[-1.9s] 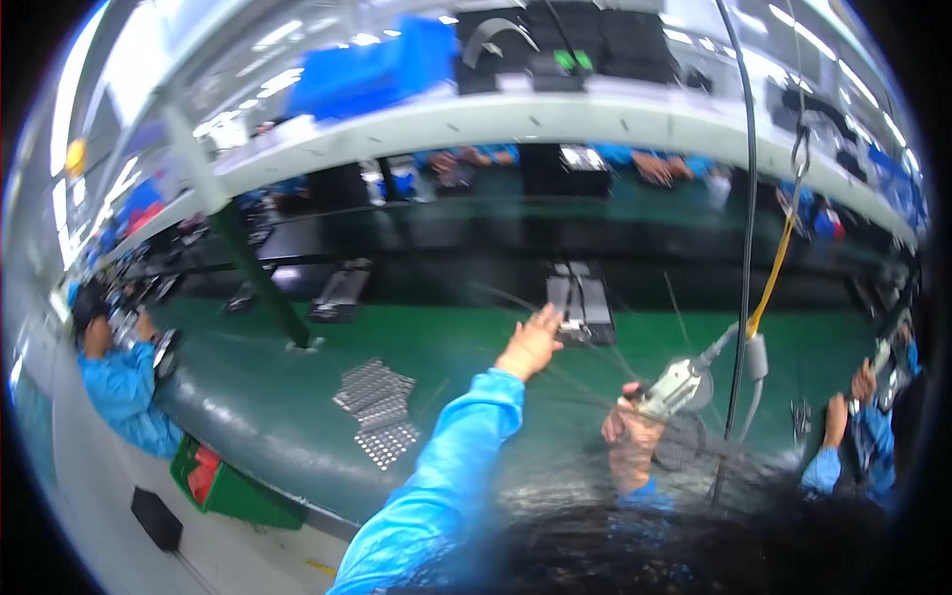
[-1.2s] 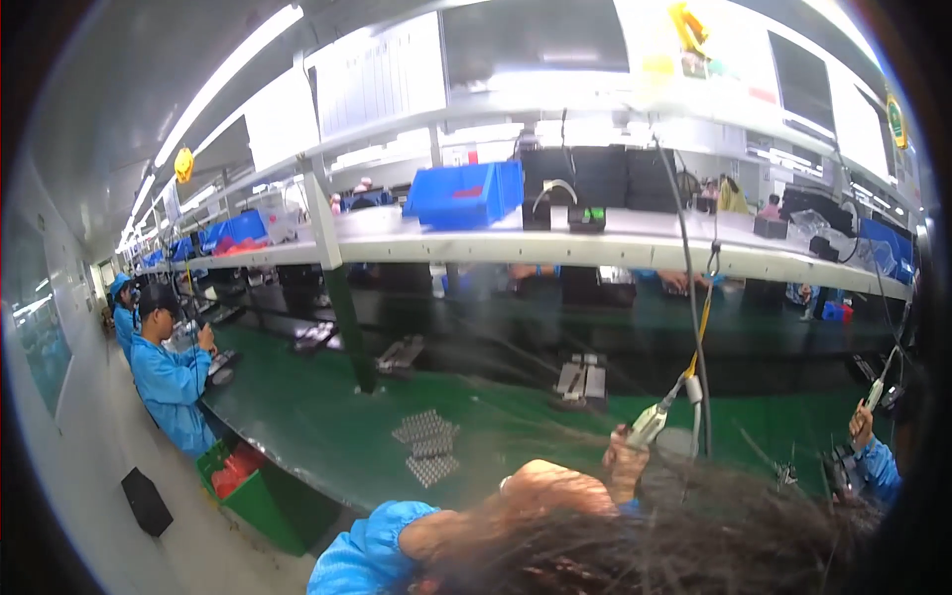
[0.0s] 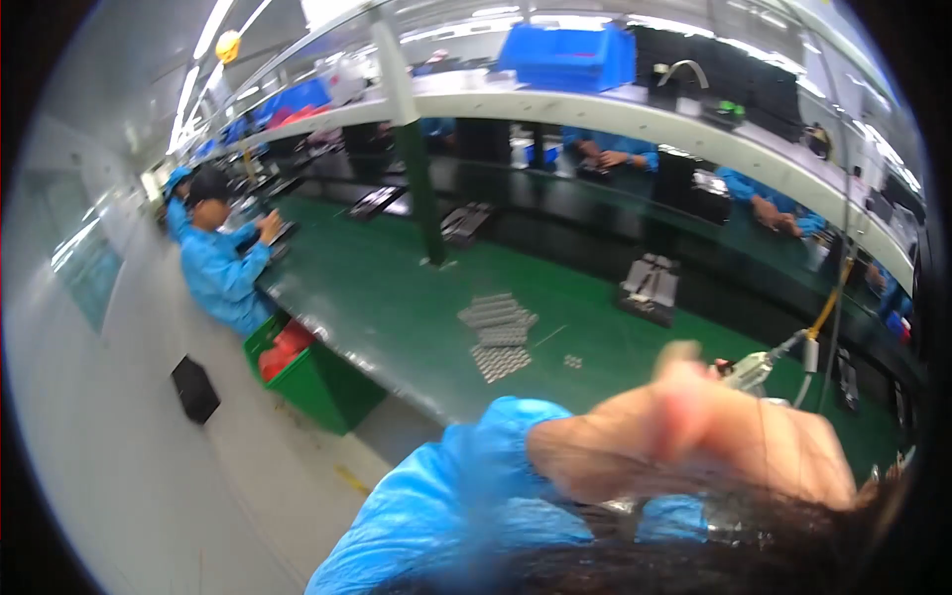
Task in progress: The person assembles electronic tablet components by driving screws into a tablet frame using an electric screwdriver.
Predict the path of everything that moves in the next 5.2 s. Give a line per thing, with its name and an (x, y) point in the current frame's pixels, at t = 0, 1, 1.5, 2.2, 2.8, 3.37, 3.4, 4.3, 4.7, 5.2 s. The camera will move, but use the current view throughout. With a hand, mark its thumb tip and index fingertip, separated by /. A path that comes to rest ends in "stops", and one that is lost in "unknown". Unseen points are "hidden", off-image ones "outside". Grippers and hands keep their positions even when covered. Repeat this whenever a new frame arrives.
cream electric screwdriver: (748, 372) (757, 398) (814, 429) (760, 424) hidden hidden hidden (764, 428) (748, 438) (765, 439)
panel of small circuit boards: (500, 361) (500, 361) (500, 361) (500, 361) (500, 361) (500, 361) (500, 361) (565, 406) (585, 398) (572, 368)
left hand: (641, 358)/(766, 559) (639, 341)/(662, 332) (576, 382)/(580, 362) (570, 352)/(569, 340) (486, 306)/(486, 291) (270, 370)/(275, 370) (290, 372)/(293, 371) (557, 422)/(574, 392) (595, 404)/(610, 386) (620, 374)/(625, 364)
right hand: (708, 371)/(713, 364) (724, 388)/(736, 372) (796, 422)/(796, 406) (728, 435)/(726, 427) (729, 402)/(723, 391) (730, 395)/(725, 384) (741, 403)/(738, 392) (728, 437)/(727, 428) (710, 435)/(709, 428) (730, 439)/(728, 431)

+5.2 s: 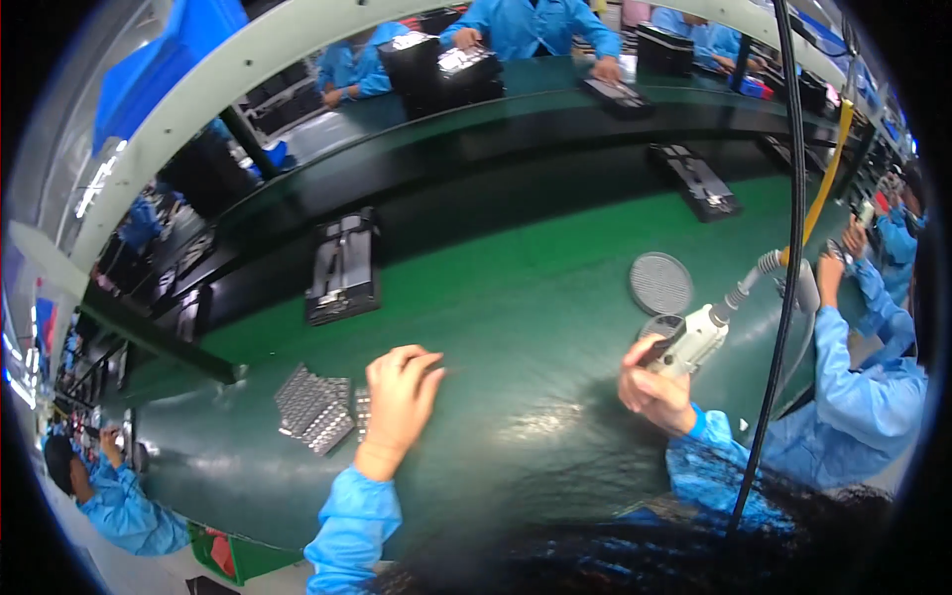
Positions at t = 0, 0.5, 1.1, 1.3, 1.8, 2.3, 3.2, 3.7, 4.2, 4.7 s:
cream electric screwdriver: (690, 342) (666, 353) (714, 359) (684, 357) (696, 348) (678, 378) (667, 379) (671, 371) (731, 317) (725, 318)
black and silver tablet frame: (695, 181) (695, 181) (695, 181) (695, 181) (695, 181) (695, 181) (646, 187) (633, 185) (551, 261) (541, 372)
left hand: (439, 376)/(435, 362) (586, 271)/(582, 261) (600, 262)/(600, 255) (577, 263)/(575, 259) (596, 255)/(595, 253) (623, 241)/(615, 225) (652, 234)/(640, 201) (616, 198)/(610, 199) (527, 319)/(507, 304) (471, 431)/(460, 404)
right hand: (639, 375)/(628, 361) (611, 387)/(603, 370) (648, 405)/(640, 394) (624, 404)/(622, 392) (634, 392)/(632, 379) (607, 413)/(603, 397) (592, 404)/(587, 388) (602, 397)/(597, 382) (677, 336)/(673, 315) (673, 338)/(667, 318)

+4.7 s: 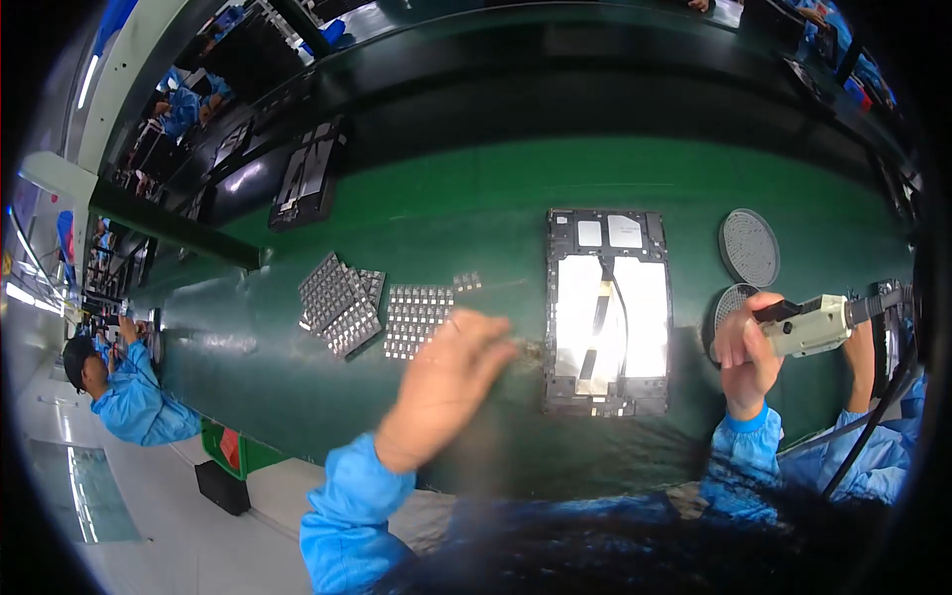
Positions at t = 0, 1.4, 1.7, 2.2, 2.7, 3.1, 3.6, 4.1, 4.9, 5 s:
cream electric screwdriver: (808, 326) (818, 343) (817, 339) (811, 331) (828, 338) (759, 334) (648, 319) (627, 309) (649, 314) (647, 329)
tiny circuit board: hidden (486, 312) (504, 344) (497, 351) (550, 355) (546, 356) hidden hidden hidden hidden
left hand: (509, 358)/(503, 324) (483, 301)/(486, 282) (502, 338)/(494, 322) (495, 346)/(491, 325) (542, 365)/(544, 347) (543, 363)/(538, 344) (547, 362)/(535, 334) stops
right hand: (752, 322)/(751, 296) (758, 324)/(771, 305) (760, 319)/(771, 299) (748, 313)/(761, 296) (791, 325)/(795, 288) (704, 339)/(704, 289) (560, 320)/(574, 281) (542, 317)/(555, 287) (579, 310)/(596, 285) (575, 315)/(593, 290)

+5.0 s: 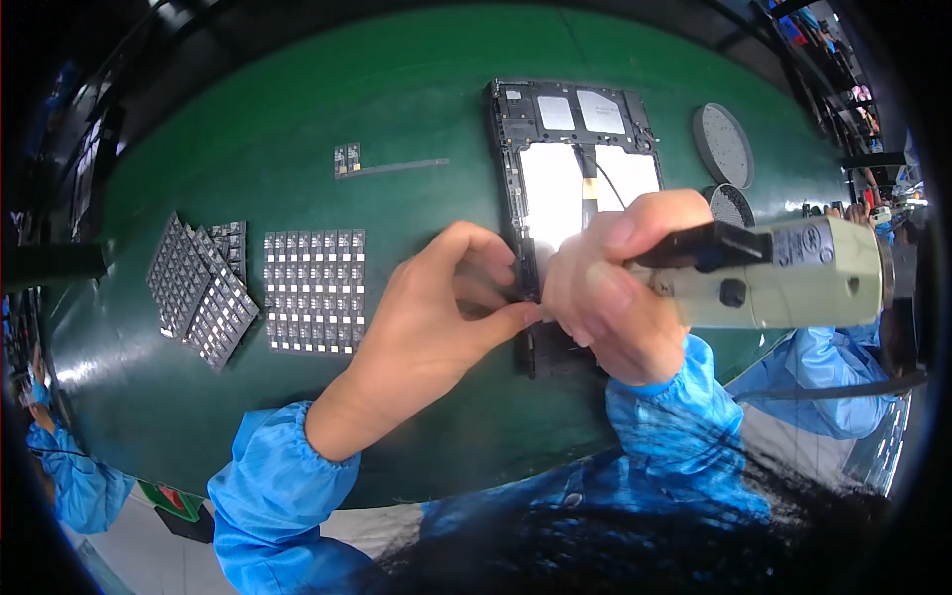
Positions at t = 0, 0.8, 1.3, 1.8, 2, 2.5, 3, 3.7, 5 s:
cream electric screwdriver: (773, 275) (754, 274) (758, 272) (769, 278) (792, 271) (812, 295) (836, 310) (846, 315) (839, 319)
left hand: (533, 312)/(502, 264) (532, 309)/(505, 268) (533, 308)/(505, 269) (533, 315)/(509, 271) (541, 321)/(524, 277) (544, 319)/(544, 299) (555, 325)/(554, 297) (552, 330)/(560, 288) (548, 342)/(533, 271)
right hand: (633, 247)/(654, 202) (599, 261)/(626, 213) (590, 264)/(619, 215) (597, 269)/(632, 216) (640, 263)/(668, 211) (651, 301)/(690, 233) (711, 321)/(744, 242) (728, 323)/(764, 247) (686, 302)/(727, 235)

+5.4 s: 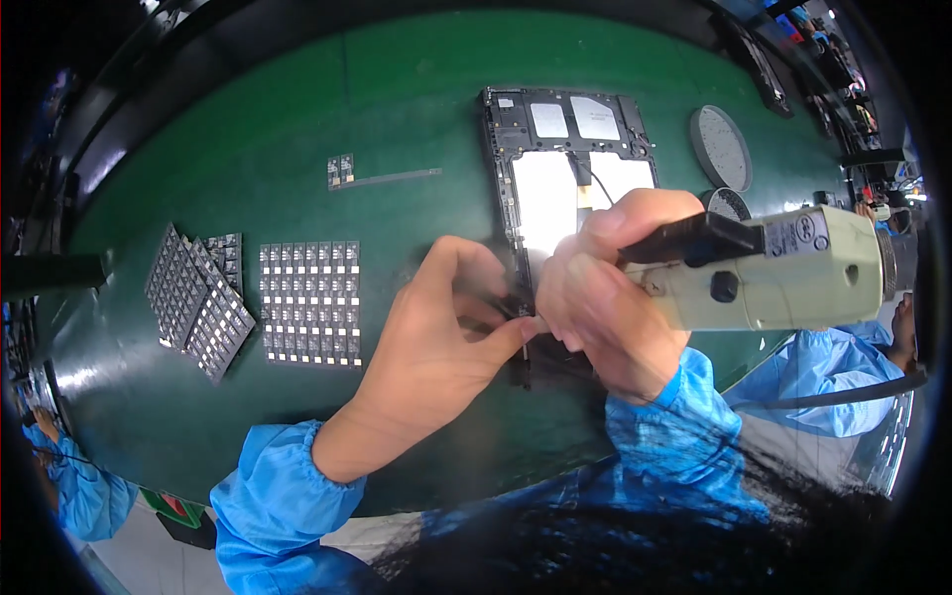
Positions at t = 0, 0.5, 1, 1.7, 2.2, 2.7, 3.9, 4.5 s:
cream electric screwdriver: (766, 272) (748, 264) (703, 255) (857, 282) (796, 276) (794, 265) (749, 273) (794, 289)
left hand: (533, 323)/(492, 273) (532, 322)/(496, 273) (537, 322)/(498, 280) (510, 323)/(473, 224) (516, 295)/(481, 215) (510, 299)/(477, 218) (557, 274)/(524, 218) (553, 322)/(577, 298)
right hand: (573, 278)/(596, 216) (543, 277)/(567, 227) (506, 270)/(556, 235) (797, 245)/(807, 218) (734, 247)/(750, 223) (728, 239)/(741, 221) (603, 275)/(634, 229) (682, 295)/(710, 236)

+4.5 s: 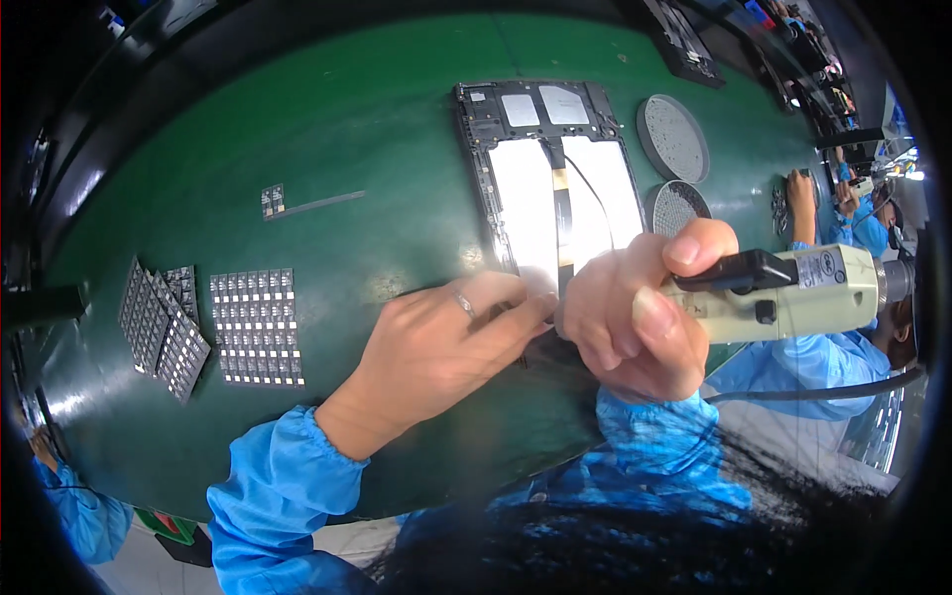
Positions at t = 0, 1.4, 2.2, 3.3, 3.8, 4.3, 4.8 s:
cream electric screwdriver: (785, 295) (734, 285) (708, 282) (621, 231) (827, 233) (813, 227) (798, 224)
black and silver tablet frame: (552, 216) (552, 216) (552, 216) (614, 211) (476, 7) outside outside
black and silver tablet frame: (681, 40) (681, 40) (681, 40) (681, 40) (681, 40) (681, 40) outside
left hand: (513, 334)/(536, 308) (502, 285)/(475, 239) (503, 298)/(473, 265) (502, 357)/(518, 238) (428, 115)/(421, 47) (616, 69)/(584, 11) (565, 4)/(514, 9)
right hand: (648, 307)/(681, 234) (557, 293)/(590, 237) (536, 288)/(573, 252) (526, 282)/(548, 215) (784, 216)/(785, 192) (771, 218)/(760, 183) (751, 237)/(736, 196)

